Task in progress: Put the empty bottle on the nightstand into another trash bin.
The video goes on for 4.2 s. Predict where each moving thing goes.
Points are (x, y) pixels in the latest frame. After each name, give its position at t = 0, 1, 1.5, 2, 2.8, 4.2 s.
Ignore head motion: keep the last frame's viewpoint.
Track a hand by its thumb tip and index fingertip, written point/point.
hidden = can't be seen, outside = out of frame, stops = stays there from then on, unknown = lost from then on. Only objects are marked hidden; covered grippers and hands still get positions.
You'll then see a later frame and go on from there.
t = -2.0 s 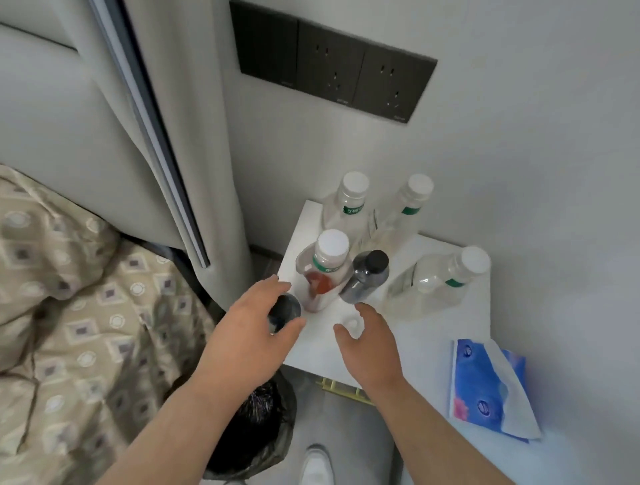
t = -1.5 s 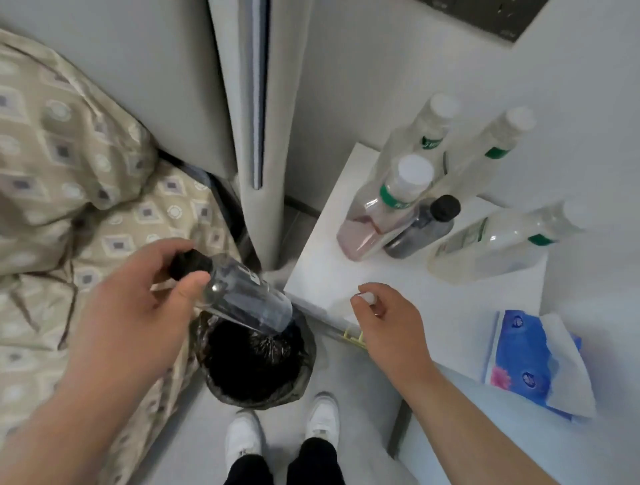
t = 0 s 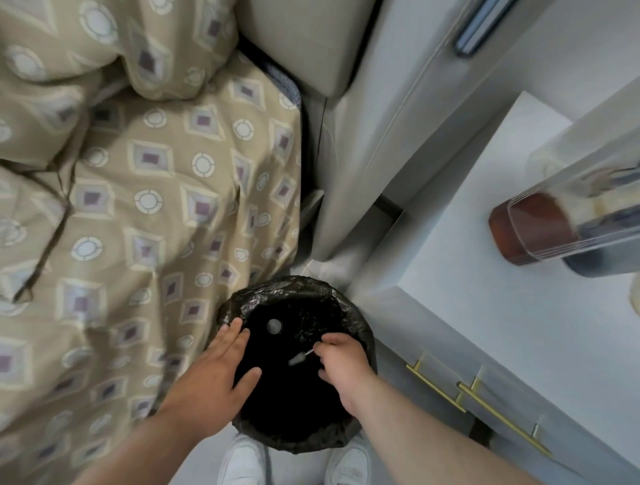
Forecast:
white-capped bottle with reddish tea residue: (570, 215) (586, 178) (259, 314) (282, 350) (311, 334) (311, 334)
small dark bottle with black cap and label: (605, 255) (605, 255) (596, 261) (361, 378) (320, 357) hidden
clear tea bottle with bird label: (585, 140) (585, 140) (585, 140) (585, 140) (585, 140) (619, 115)
large clear bottle with green neck band: (635, 293) (635, 293) (635, 293) (635, 293) (635, 293) (610, 264)
left hand: (260, 362)/(244, 318) outside (324, 299)/(283, 209) (292, 342)/(281, 322) (257, 353)/(258, 318) outside
right hand: (313, 345)/(316, 335) outside outside (377, 376)/(391, 354) (312, 349)/(324, 334) outside

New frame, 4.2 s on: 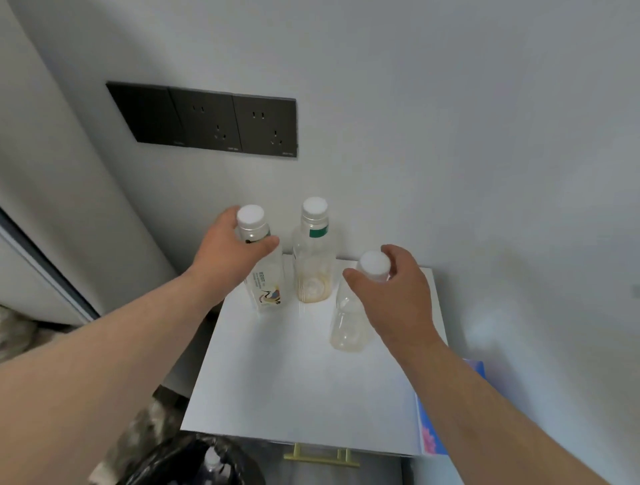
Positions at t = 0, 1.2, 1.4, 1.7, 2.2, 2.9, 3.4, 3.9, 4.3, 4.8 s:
clear tea bottle with bird label: (261, 264) outside outside outside outside outside stops
large clear bottle with green neck band: (356, 305) (128, 469) outside (147, 482) outside outside hidden hidden hidden (183, 484)
large clear bottle with yellowish residue: (314, 254) (314, 254) (314, 254) (314, 254) (314, 254) (314, 254) (314, 254) (314, 254) (314, 260) (288, 294)
left hand: (277, 236)/(252, 210) (55, 481)/(50, 473) outside/(99, 479) (135, 479)/(133, 469) outside/(148, 481) outside (216, 391)/(196, 345) (279, 383)/(246, 329) (284, 383)/(250, 325) (280, 378)/(244, 327)
right hand: (347, 269)/(374, 245) (110, 444)/(112, 418) (117, 472)/(126, 446) outside/(125, 464) outside/(156, 478) outside/(180, 471) (223, 426)/(216, 422) (328, 234)/(342, 210) (304, 234)/(319, 213) (285, 273)/(298, 248)

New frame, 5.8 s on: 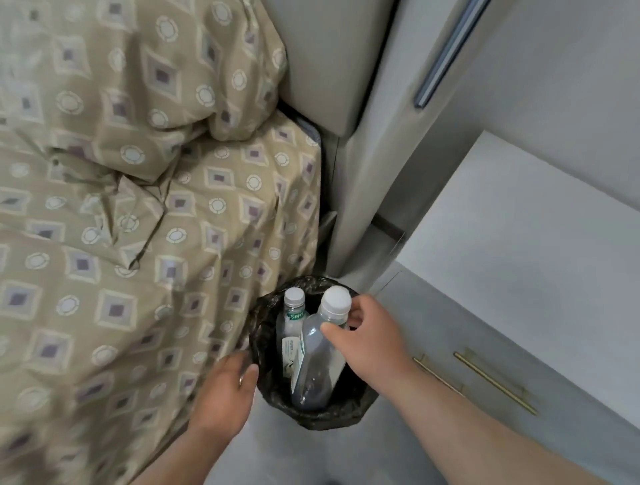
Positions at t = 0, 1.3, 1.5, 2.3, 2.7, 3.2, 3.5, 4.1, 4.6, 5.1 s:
large clear bottle with yellowish residue: (320, 355) outside stops
trash bin with black liner: (315, 355) (317, 358) (353, 341) hidden hidden hidden hidden hidden hidden hidden
left hand: (253, 367)/(257, 357) (223, 332)/(238, 329) (146, 287)/(171, 271) unknown
right hand: (322, 326)/(337, 311) (411, 330)/(398, 330) (542, 276)/(505, 277) unknown

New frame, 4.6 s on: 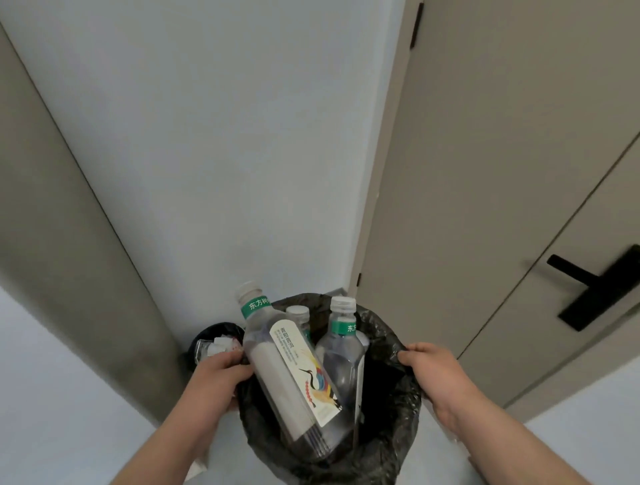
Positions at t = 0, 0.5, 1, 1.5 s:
trash bin with black liner: (330, 392) (327, 289) (301, 318) (286, 319)
left hand: (257, 371)/(269, 362) (288, 293)/(292, 285) (273, 321)/(274, 319) (261, 326)/(263, 323)
right hand: (397, 361)/(388, 361) (355, 270)/(350, 272) (319, 302)/(317, 305) (303, 304)/(300, 305)

